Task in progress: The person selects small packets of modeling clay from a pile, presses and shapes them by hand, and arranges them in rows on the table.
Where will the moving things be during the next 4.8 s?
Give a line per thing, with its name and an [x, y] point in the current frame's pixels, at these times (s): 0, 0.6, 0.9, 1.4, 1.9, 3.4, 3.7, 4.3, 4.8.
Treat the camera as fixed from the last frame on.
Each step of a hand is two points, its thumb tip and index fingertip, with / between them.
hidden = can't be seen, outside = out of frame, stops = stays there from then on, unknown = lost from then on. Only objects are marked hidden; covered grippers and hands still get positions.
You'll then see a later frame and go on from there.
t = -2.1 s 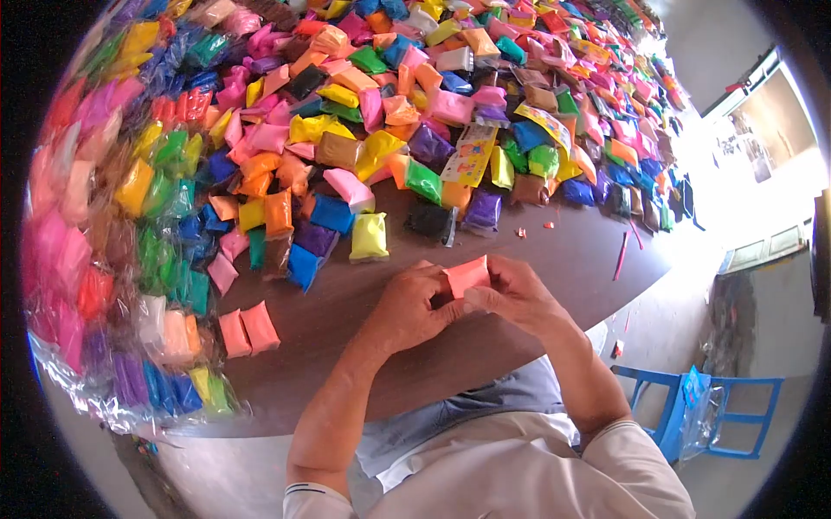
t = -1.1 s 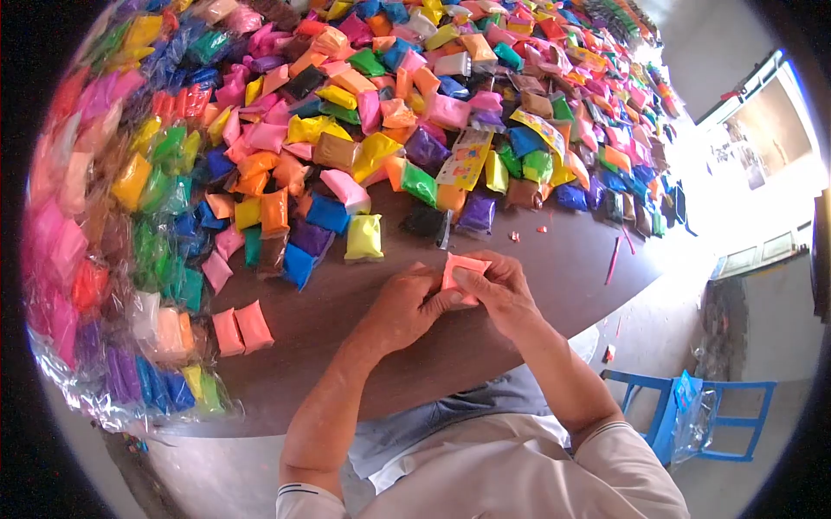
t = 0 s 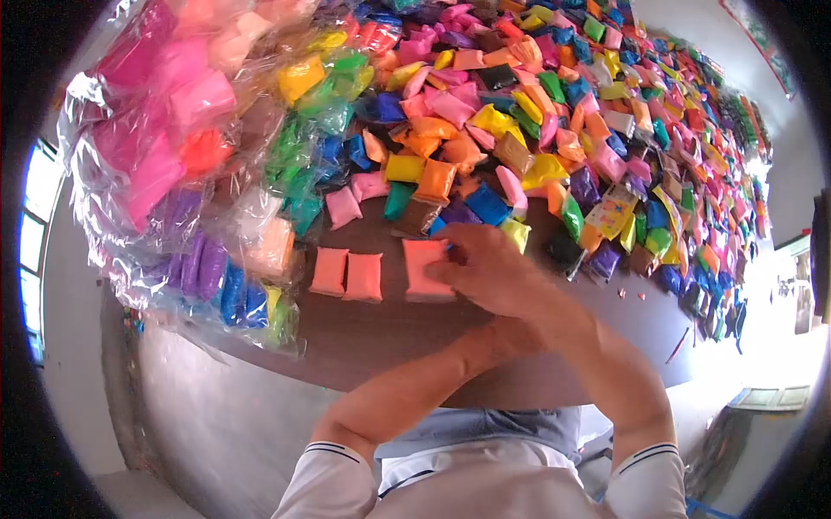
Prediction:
salmon pink clay packet: [427, 270] [399, 278] stops
small pink clay scrap: [622, 293] [622, 293] [622, 293] [622, 293] [622, 293] [645, 296] hidden hidden hidden
small pink clay scrap: [641, 296] [641, 296] [641, 296] [641, 296] [641, 296] [641, 296] [659, 298] [663, 317] hidden
left hand: [553, 328]/[558, 314] [571, 341]/[559, 328] [569, 341]/[556, 330] [573, 343]/[564, 333] [578, 336]/[583, 314] [588, 362]/[582, 353] [586, 347]/[579, 341] [589, 348]/[582, 340] [593, 352]/[580, 343]
right hand: [435, 272]/[439, 246] [408, 287]/[408, 278] [413, 290]/[408, 281] [617, 280]/[603, 279] [551, 334]/[555, 295] [603, 336]/[629, 299] [627, 330]/[655, 300] [627, 346]/[657, 316] [648, 452]/[650, 458]

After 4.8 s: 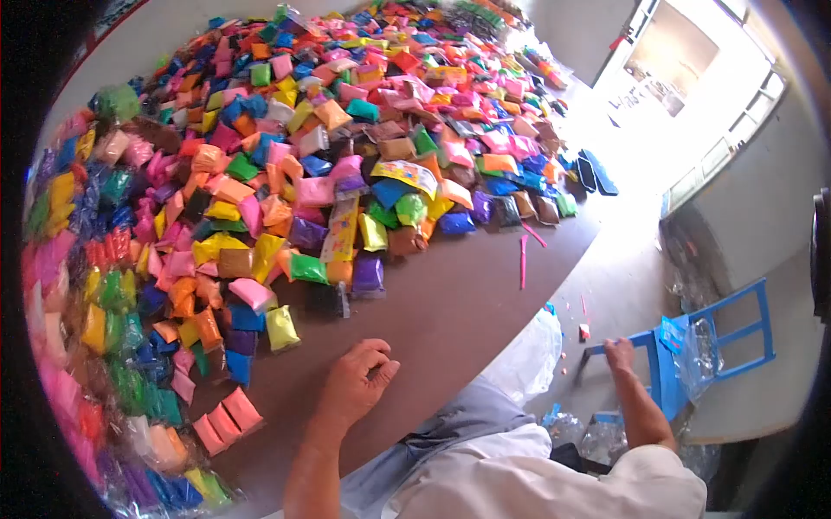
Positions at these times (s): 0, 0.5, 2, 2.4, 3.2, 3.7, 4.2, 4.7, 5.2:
salmon pink clay packet: hidden hidden hidden hidden hidden [409, 115] [400, 132] [400, 237] [387, 356]
yellow printed label card: [405, 173] [405, 173] [409, 193] [406, 216] [422, 247] stops
brown clay packet: [405, 241] [405, 241] [438, 260] [452, 279] stops
left hand: [398, 365]/[386, 364] [392, 363]/[384, 362] [391, 364]/[386, 359] [391, 364]/[384, 359] [389, 360]/[383, 358] [390, 369]/[383, 360] [392, 367]/[384, 364] [385, 364]/[383, 358] [381, 360]/[382, 352]
right hand: [604, 341]/[612, 342] [534, 248]/[539, 234] [398, 158]/[407, 122] [389, 185]/[384, 160] [398, 141]/[398, 131] [399, 117]/[417, 113] [418, 128]/[415, 135] [409, 221]/[406, 232] [389, 350]/[387, 339]

